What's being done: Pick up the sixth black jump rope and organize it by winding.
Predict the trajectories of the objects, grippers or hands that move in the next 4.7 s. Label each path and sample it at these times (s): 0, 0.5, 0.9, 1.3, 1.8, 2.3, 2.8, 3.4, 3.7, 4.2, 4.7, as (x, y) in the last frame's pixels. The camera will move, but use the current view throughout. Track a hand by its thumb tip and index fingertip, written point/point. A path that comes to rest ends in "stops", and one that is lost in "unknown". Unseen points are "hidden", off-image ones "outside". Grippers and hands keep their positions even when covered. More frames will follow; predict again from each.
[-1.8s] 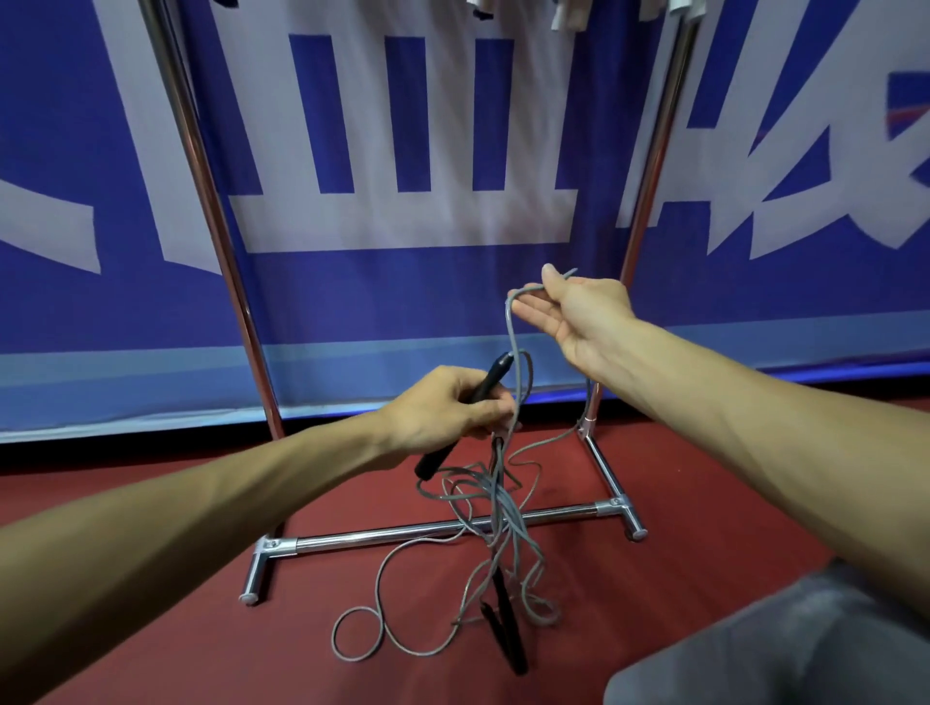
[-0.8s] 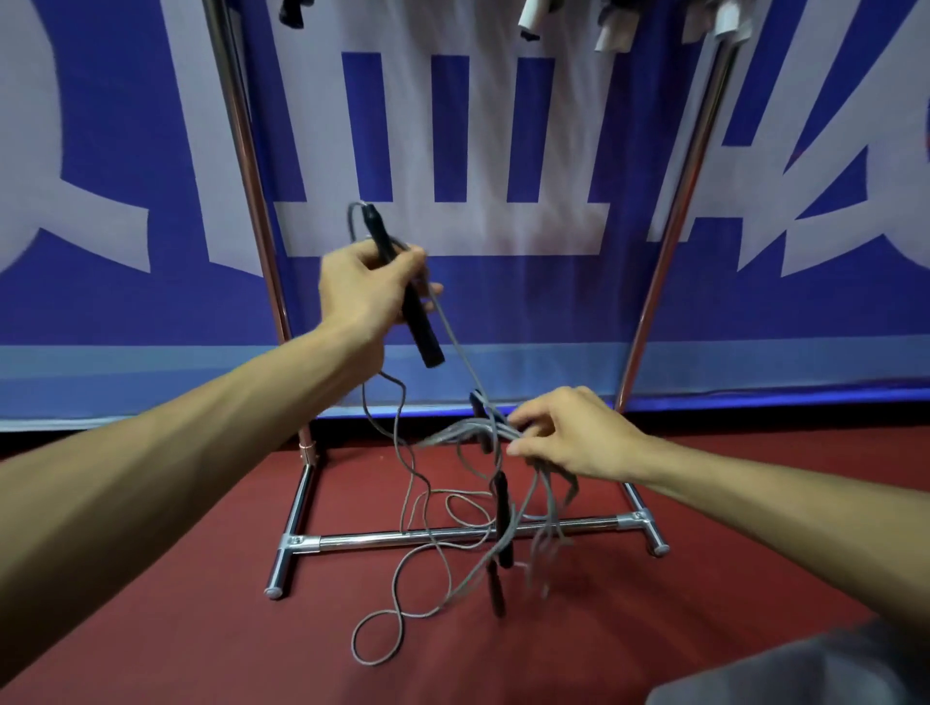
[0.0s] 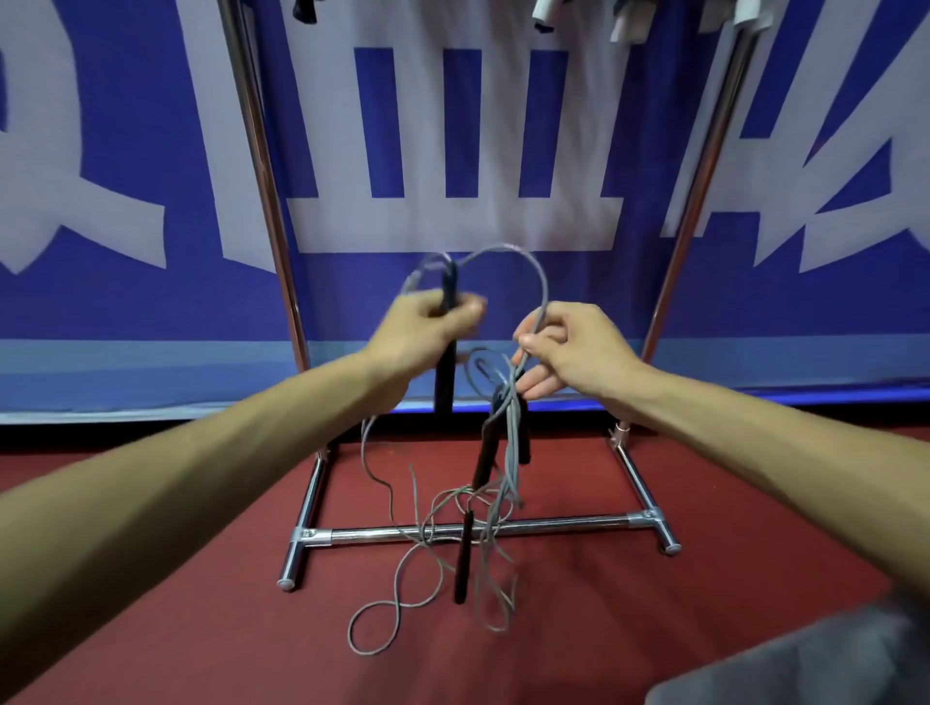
gray jump rope with black handles: (448, 342) (495, 358) (469, 381) (383, 426) (467, 428) (457, 388) (441, 374) (456, 341) (454, 332) (337, 253) (314, 279)
gray jump rope with black handles: (490, 501) (544, 525) (463, 524) (382, 630) (407, 678) stops
left hand: (478, 306)/(486, 305) (522, 362)/(523, 357) (466, 368)/(462, 381) (414, 394)/(413, 402) (495, 403)/(506, 402) (456, 400)/(438, 394) (425, 386)/(397, 389) (456, 372)/(440, 386) (445, 367)/(418, 385) (375, 289)/(364, 306) (341, 288)/(330, 320)
right hand: (522, 338)/(518, 343) (524, 311)/(535, 323) (538, 305)/(530, 319) (551, 299)/(539, 308) (522, 312)/(517, 313) (471, 332)/(475, 338) (447, 333)/(487, 380) (533, 261)/(527, 300) (539, 239)/(505, 320) (436, 416)/(434, 415) (453, 432)/(475, 440)

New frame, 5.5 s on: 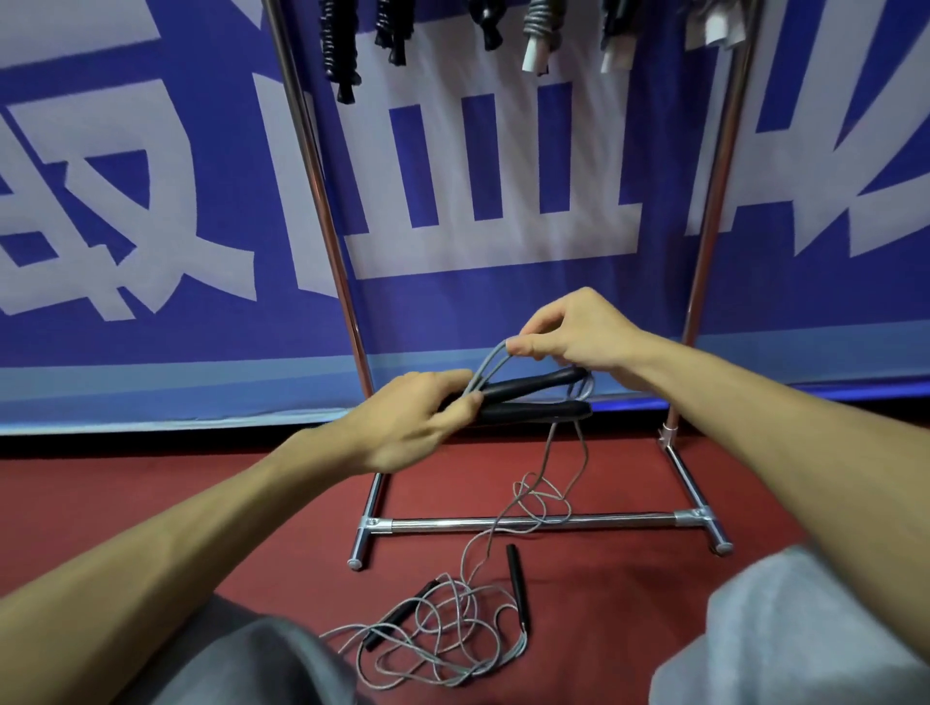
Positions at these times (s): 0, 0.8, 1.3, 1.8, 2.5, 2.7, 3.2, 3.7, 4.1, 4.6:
gray jump rope with black handles: (509, 400) (413, 360) (483, 410) (504, 361) (439, 351) (443, 390) (509, 414) (515, 389) (460, 332) (423, 357)
left hand: (483, 390)/(460, 417) (369, 352)/(387, 362) (496, 447)/(451, 422) (468, 390)/(472, 393) (434, 369)/(431, 371) (439, 394)/(430, 412) (501, 438)/(488, 425) (483, 407)/(481, 414) (437, 349)/(462, 353) (425, 377)/(418, 380)
right hand: (498, 345)/(515, 354) (455, 418)/(457, 428) (493, 374)/(507, 389) (523, 288)/(512, 350) (498, 421)/(494, 406) (482, 415)/(498, 420) (483, 372)/(499, 366) (515, 336)/(496, 339) (487, 368)/(500, 417) (491, 393)/(494, 404)

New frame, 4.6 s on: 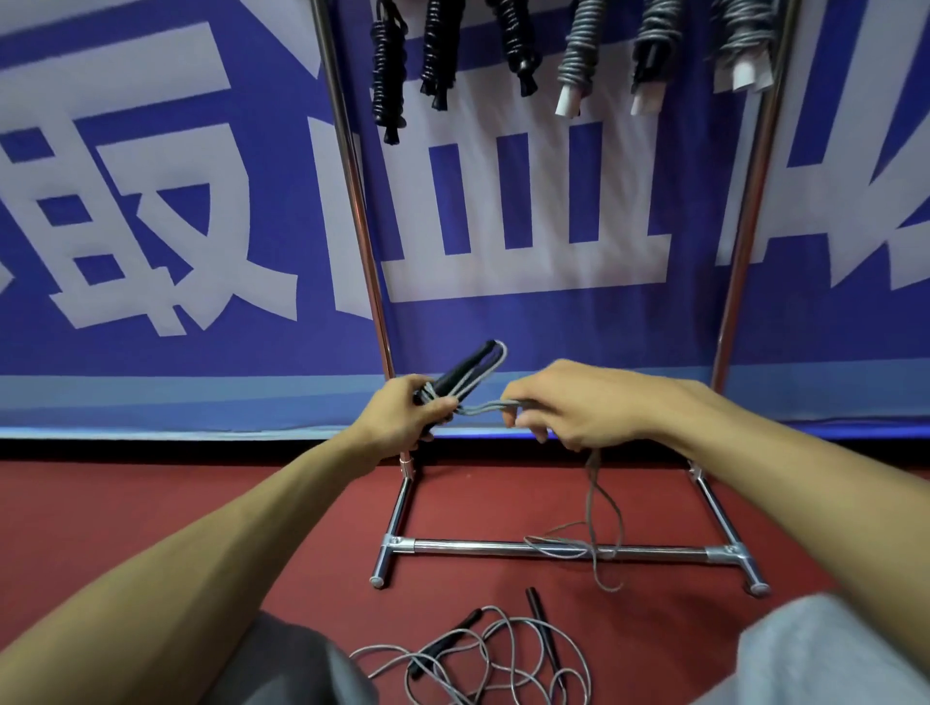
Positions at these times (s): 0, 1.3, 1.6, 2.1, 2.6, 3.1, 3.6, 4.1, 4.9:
gray jump rope with black handles: (455, 379) (456, 330) (433, 353) (527, 448) (499, 368) (430, 356) (528, 438) (488, 381) (491, 436)
left hand: (456, 398)/(449, 402) (452, 342)/(461, 338) (443, 366)/(430, 364) (501, 468)/(508, 440) (494, 375)/(505, 380) (432, 369)/(442, 359) (527, 471)/(514, 446) (479, 382)/(501, 383) (485, 449)/(482, 427)
right hand: (521, 416)/(522, 427) (538, 441)/(539, 425) (527, 399)/(532, 413) (525, 381)/(542, 372) (525, 371)/(531, 382) (538, 400)/(539, 411) (531, 374)/(535, 375) (521, 377)/(533, 394) (506, 410)/(509, 420)

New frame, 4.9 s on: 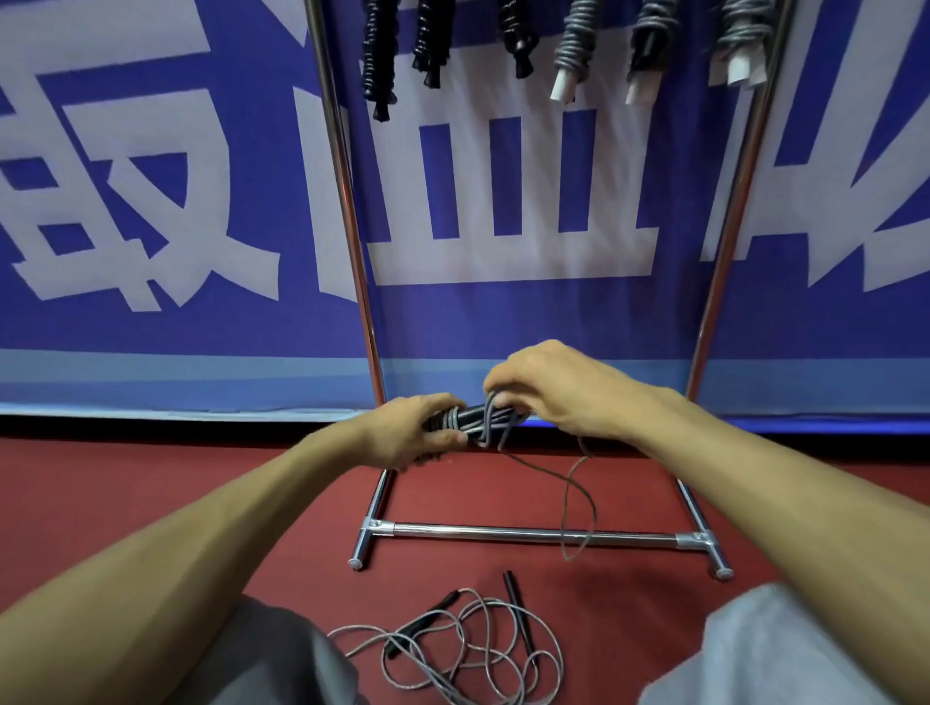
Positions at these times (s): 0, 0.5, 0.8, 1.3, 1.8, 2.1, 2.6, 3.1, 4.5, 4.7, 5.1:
gray jump rope with black handles: (475, 423) (509, 442) (473, 359) (442, 363) (501, 437) (512, 432) (473, 385) (474, 399) (412, 353) (457, 407) (509, 431)
left hand: (469, 435)/(465, 414) (528, 462)/(508, 452) (472, 360)/(489, 365) (447, 362)/(455, 343) (486, 454)/(513, 441) (544, 450)/(541, 441) (486, 370)/(498, 362) (483, 409)/(476, 391) (420, 351)/(426, 342) (461, 423)/(467, 413) (510, 456)/(533, 424)
right hand: (491, 398)/(493, 408) (504, 394)/(532, 393) (514, 366)/(526, 386) (507, 405)/(508, 410) (498, 388)/(510, 385) (513, 385)/(531, 393) (518, 389)/(515, 407) (521, 423)/(540, 423) (472, 408)/(475, 416) (490, 387)/(475, 400) (514, 353)/(522, 358)

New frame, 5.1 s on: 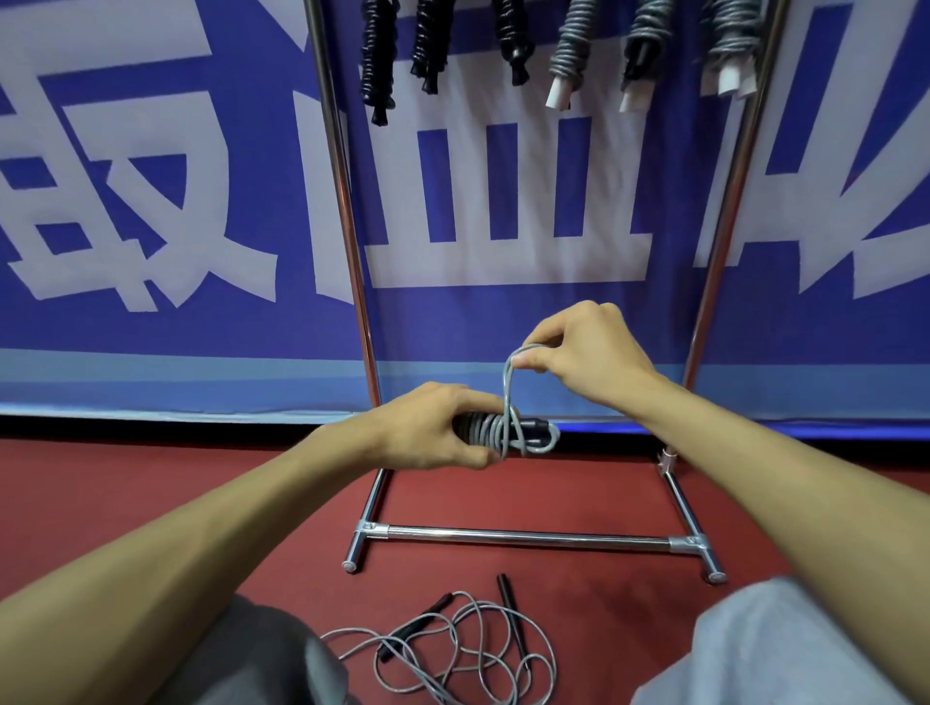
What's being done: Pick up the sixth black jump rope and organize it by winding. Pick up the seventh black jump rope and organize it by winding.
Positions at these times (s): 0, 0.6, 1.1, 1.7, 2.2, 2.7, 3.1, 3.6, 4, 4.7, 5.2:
gray jump rope with black handles: (501, 432) (465, 379) (436, 372) (449, 404) (470, 407) (464, 389) (467, 393) (472, 371) (458, 368) (462, 243) (475, 48)
left hand: (502, 456)/(525, 424) (490, 346)/(500, 353) (452, 335)/(467, 327) (473, 361)/(492, 363) (495, 367)/(498, 395) (479, 343)/(490, 371) (489, 344)/(499, 349) (495, 363)/(500, 353) (478, 355)/(489, 356) (463, 78)/(476, 109) outside
right hand: (507, 355)/(515, 359) (521, 345)/(520, 367) (476, 380)/(503, 396) (518, 279)/(492, 299) (534, 270)/(512, 277) (511, 318)/(522, 322) (504, 324)/(531, 343) (497, 338)/(489, 337) (505, 230)/(490, 255) (507, 8)/(500, 27) outside

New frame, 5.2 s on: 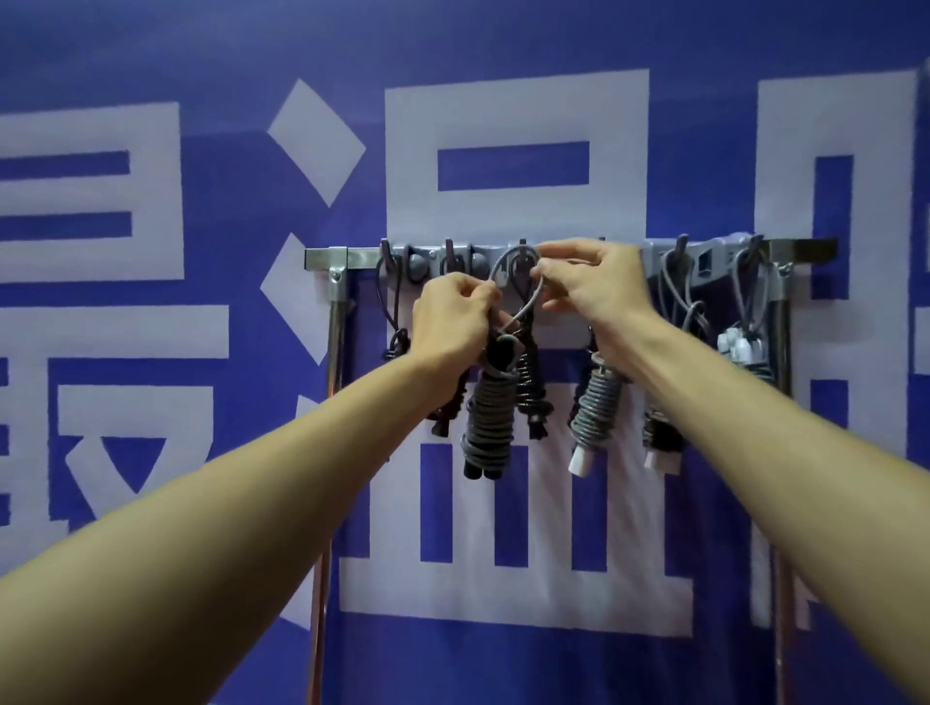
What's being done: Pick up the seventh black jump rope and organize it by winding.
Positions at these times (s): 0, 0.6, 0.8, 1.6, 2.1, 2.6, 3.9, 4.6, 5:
gray jump rope with black handles: (491, 407) (510, 391) stops
left hand: (494, 289)/(507, 305) (498, 319)/(517, 323) (463, 374)/(481, 358) outside outside outside outside outside outside
right hand: (539, 266)/(532, 252) (547, 273)/(534, 264) (536, 347)/(520, 341) outside outside outside outside outside outside

